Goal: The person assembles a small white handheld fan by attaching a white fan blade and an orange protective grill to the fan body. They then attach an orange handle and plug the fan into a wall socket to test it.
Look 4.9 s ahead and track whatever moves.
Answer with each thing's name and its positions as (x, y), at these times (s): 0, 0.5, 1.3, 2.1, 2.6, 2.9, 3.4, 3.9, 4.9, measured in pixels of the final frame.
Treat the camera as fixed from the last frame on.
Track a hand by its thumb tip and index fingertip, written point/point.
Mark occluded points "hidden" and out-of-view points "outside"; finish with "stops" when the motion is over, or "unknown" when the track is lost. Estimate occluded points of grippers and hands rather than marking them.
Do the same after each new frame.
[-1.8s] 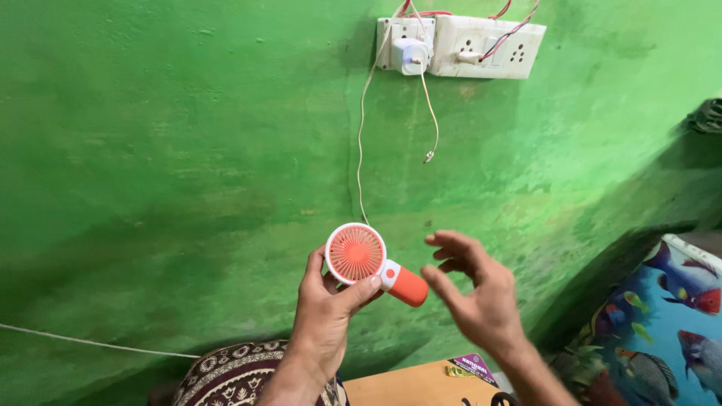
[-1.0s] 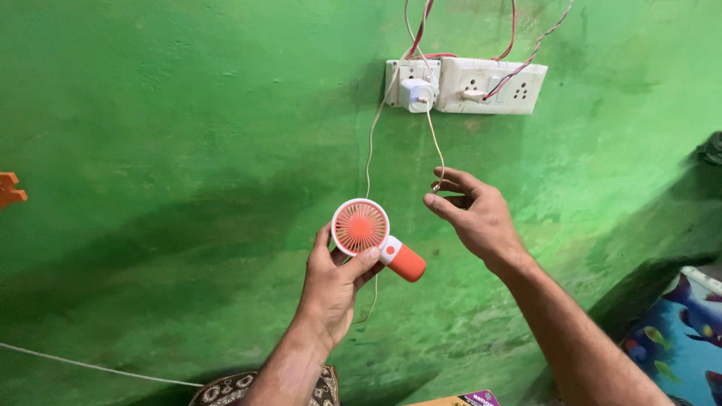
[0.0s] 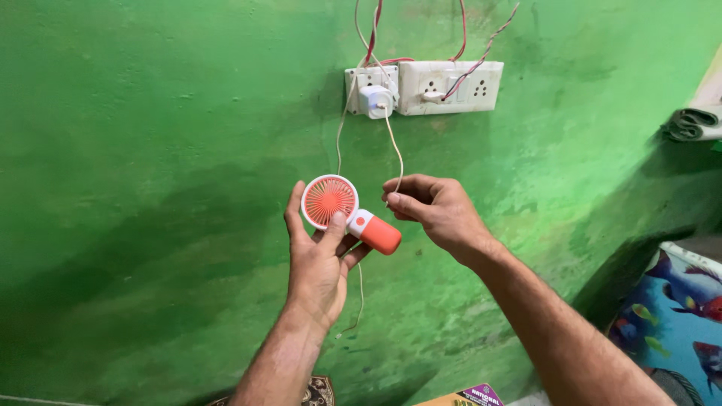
white and orange handheld fan: (345, 211) (346, 207) (352, 198) (357, 199) stops
left hand: (338, 216)/(303, 189) (356, 219)/(318, 175) (366, 213)/(334, 183) (371, 213)/(340, 185) (375, 212)/(345, 181) (376, 211)/(344, 182) stops
right hand: (394, 196)/(387, 187) (394, 187)/(387, 184) (389, 188)/(387, 186) (394, 189)/(391, 190) (395, 188)/(394, 187) (394, 189)/(391, 188) (392, 191)/(389, 191) (391, 196)/(387, 188) (386, 233)/(384, 197)

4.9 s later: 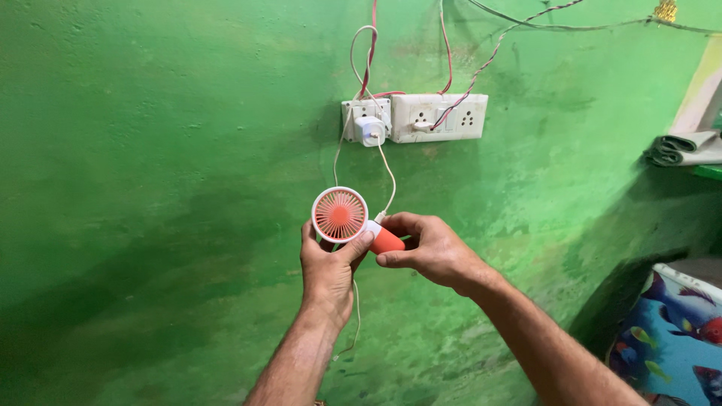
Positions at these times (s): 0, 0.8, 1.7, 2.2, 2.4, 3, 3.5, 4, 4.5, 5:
white and orange handheld fan: (354, 222) (358, 234) (364, 241) (367, 242) (369, 243) (375, 241) (378, 241) (387, 235) stops
white charging cable: (390, 174) (378, 172) (374, 173) (375, 175) (377, 178) (387, 181) stops
left hand: (367, 232)/(334, 210) (368, 251)/(338, 223) (365, 262)/(340, 236) (367, 271)/(335, 240) (367, 273)/(335, 243) (369, 277)/(335, 250) (373, 277)/(338, 250) (380, 284)/(346, 258) (377, 303)/(374, 292) (386, 329)/(384, 319)
right hand: (380, 260)/(378, 223) (385, 251)/(383, 223) (400, 240)/(401, 218) (403, 237)/(406, 214) (409, 239)/(412, 215) (413, 245)/(418, 220) (420, 246)/(429, 219) (428, 254)/(438, 227) (433, 272)/(440, 247) (446, 306)/(448, 284)

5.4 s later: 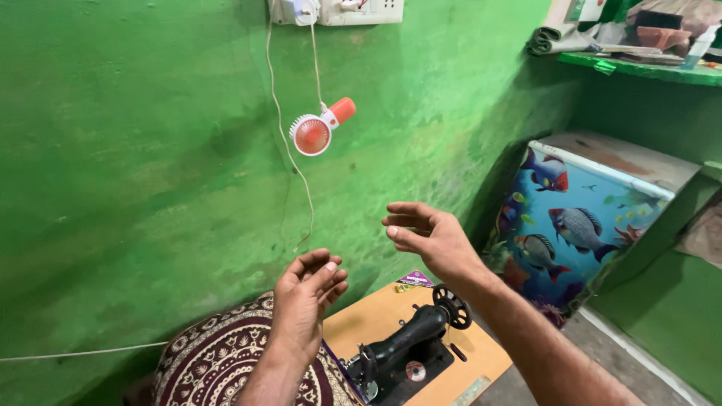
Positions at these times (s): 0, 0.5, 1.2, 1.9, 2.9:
left hand: (331, 264)/(327, 252) (334, 321)/(328, 308) (359, 376)/(350, 357) outside/(398, 391) outside
right hand: (392, 231)/(390, 209) (401, 286)/(397, 259) (432, 340)/(426, 306) (482, 386)/(475, 349) outside/(613, 405)

